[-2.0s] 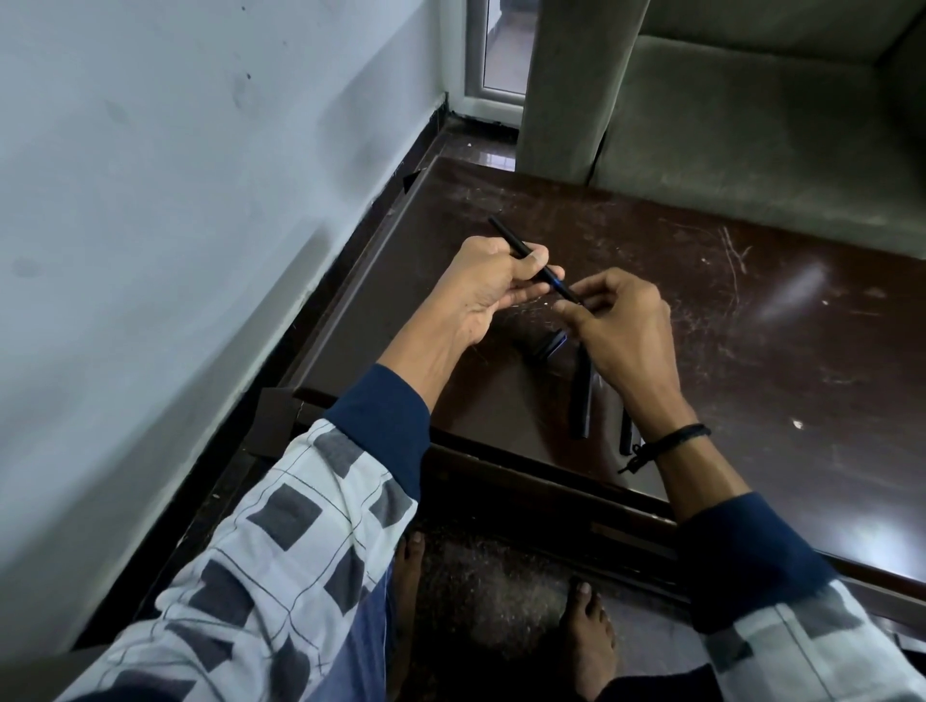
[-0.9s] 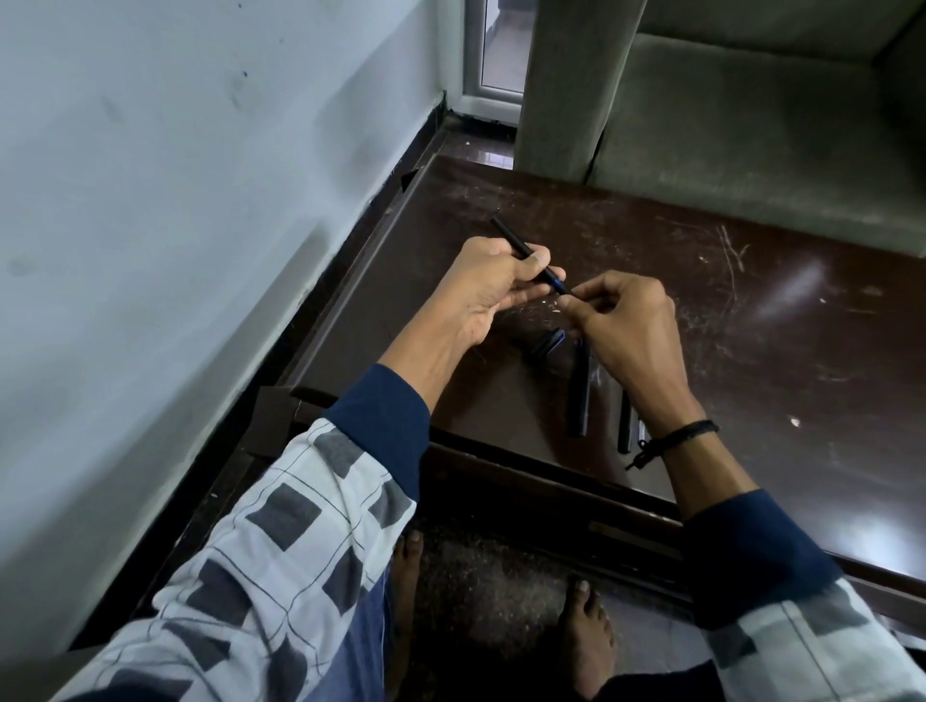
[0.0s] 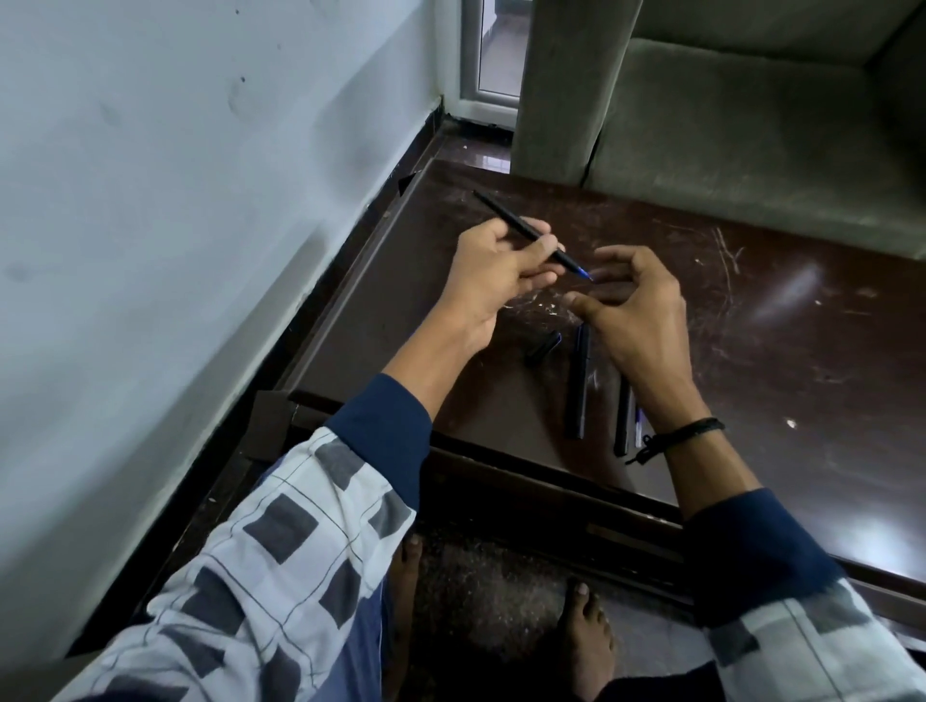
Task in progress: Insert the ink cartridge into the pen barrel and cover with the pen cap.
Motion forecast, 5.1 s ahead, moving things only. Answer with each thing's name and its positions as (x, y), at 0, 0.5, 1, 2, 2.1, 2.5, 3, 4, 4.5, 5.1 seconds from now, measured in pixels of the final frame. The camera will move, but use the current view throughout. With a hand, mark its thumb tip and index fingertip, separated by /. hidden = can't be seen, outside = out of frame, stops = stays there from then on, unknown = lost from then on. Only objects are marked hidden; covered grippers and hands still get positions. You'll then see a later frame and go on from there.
black pen with blue tip: (531, 234) (530, 247) (528, 247) (532, 249) (533, 250) (536, 254) (537, 259) stops
left hand: (549, 248)/(546, 238) (545, 253)/(546, 246) (539, 252)/(541, 251) (542, 255)/(542, 254) (542, 256)/(542, 255) (546, 259)/(545, 255) (547, 266)/(548, 262) (548, 273)/(549, 266) stops
right hand: (564, 295)/(594, 256) (577, 274)/(583, 255) (580, 276)/(582, 263) (587, 271)/(586, 262) (577, 276)/(582, 264) (571, 279)/(580, 265) (570, 277)/(572, 278) (568, 289)/(577, 290) stops

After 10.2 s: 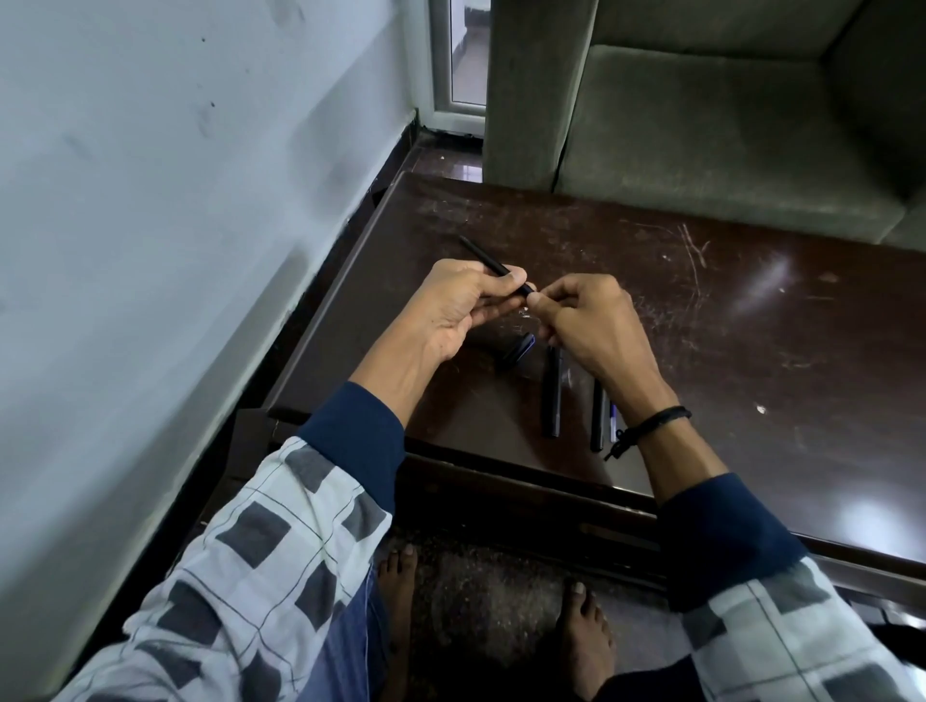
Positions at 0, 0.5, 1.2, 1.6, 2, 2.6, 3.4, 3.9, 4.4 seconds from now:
black pen with blue tip: (511, 276) (492, 266) (479, 261) (477, 260) (484, 263) (495, 271) (492, 279) (497, 269) (505, 260)
black pen cap with blue clip: (519, 350) (519, 350) (527, 322) (545, 310) (540, 310) (530, 303) (523, 304) (530, 288) (540, 276)
left hand: (521, 284)/(523, 280) (506, 273)/(507, 269) (494, 269)/(494, 264) (492, 269)/(493, 264) (498, 272)/(499, 267) (511, 281)/(510, 278) (505, 281)/(502, 277) (512, 272)/(512, 271) (449, 238)/(449, 246)
right hand: (529, 291)/(532, 312) (546, 276)/(528, 303) (529, 333)/(529, 318) (544, 322)/(550, 310) (536, 322)/(542, 309) (532, 312)/(535, 299) (536, 315)/(531, 308) (538, 296)/(542, 292) (550, 278)/(552, 273)

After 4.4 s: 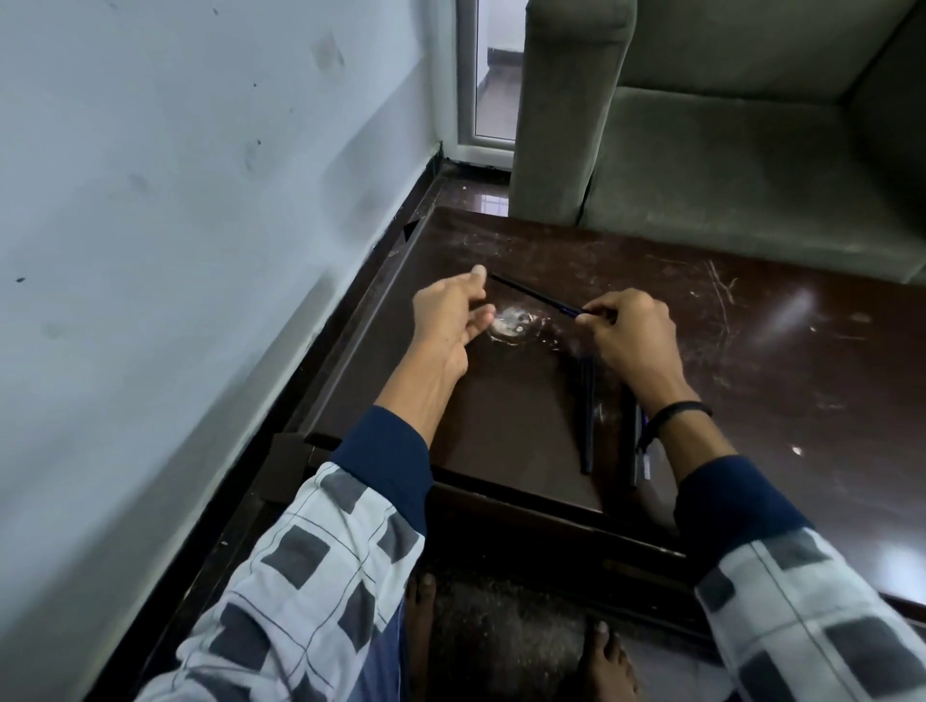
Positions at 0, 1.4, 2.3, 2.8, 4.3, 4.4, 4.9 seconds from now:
black pen barrel: (586, 423) (585, 422) hidden hidden (575, 400) (571, 365) (544, 304)
black pen cap: (586, 373) (585, 373) hidden hidden (533, 381) stops
black and blue pen tip section: hidden hidden (565, 355) (560, 356) (597, 336) (620, 323) hidden
left hand: (486, 273)/(485, 281) (468, 265)/(472, 269) (568, 339)/(558, 343) (560, 340)/(551, 343) (555, 337)/(528, 344) (578, 321)/(559, 343) (547, 307)/(544, 294)
right hand: (583, 313)/(584, 308) (590, 363)/(598, 356) (568, 366)/(558, 353) (562, 364)/(552, 346) (585, 344)/(584, 341) (603, 331)/(605, 327) (585, 340)/(580, 338)

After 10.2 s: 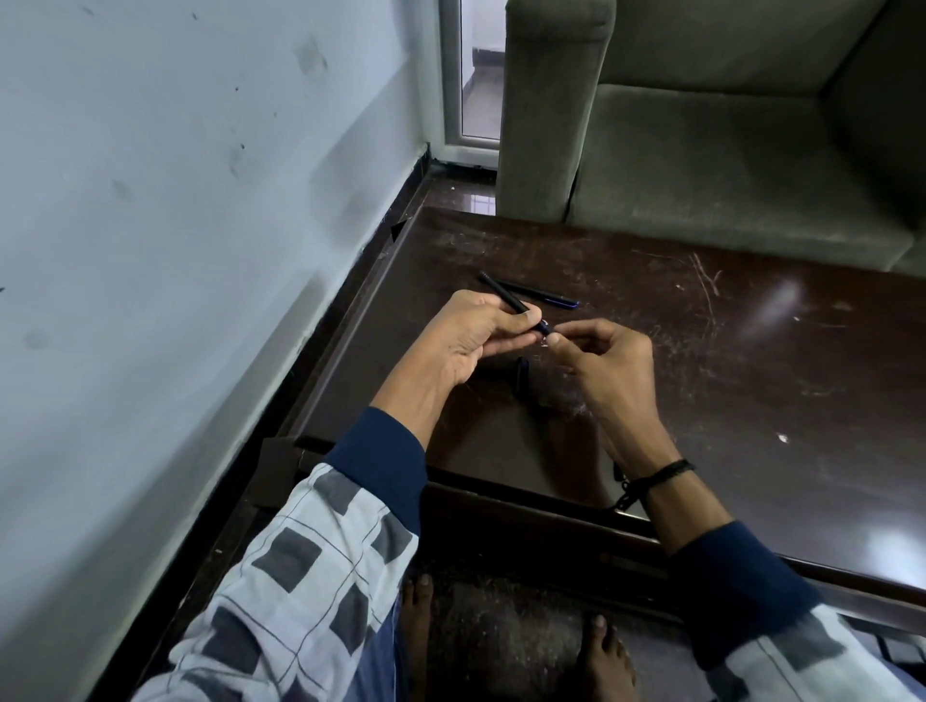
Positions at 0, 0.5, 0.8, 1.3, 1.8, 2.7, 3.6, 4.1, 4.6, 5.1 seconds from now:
black pen barrel: (512, 301) (513, 302) (513, 302) (513, 303) (512, 302) (512, 303) (513, 302) (512, 302) (501, 296) (449, 274)
black and blue pen tip section: (547, 331) (546, 333) (546, 333) (547, 332) (545, 331) (545, 333) (549, 332) (557, 338) (556, 334) (580, 330)
left hand: (536, 324)/(538, 316) (535, 326)/(538, 317) (535, 325)/(537, 318) (536, 325)/(538, 318) (536, 326)/(537, 319) (534, 326)/(536, 318) (535, 324)/(538, 319) (536, 325)/(537, 319) (529, 311)/(526, 310) (481, 281)/(481, 279)
right hand: (551, 331)/(554, 330) (553, 333)/(553, 333) (550, 333)/(555, 331) (557, 329)/(555, 331) (550, 329)/(553, 328) (552, 332)/(554, 329) (538, 332)/(557, 315) (539, 340)/(551, 331) (544, 337)/(554, 328) (566, 334)/(576, 328)

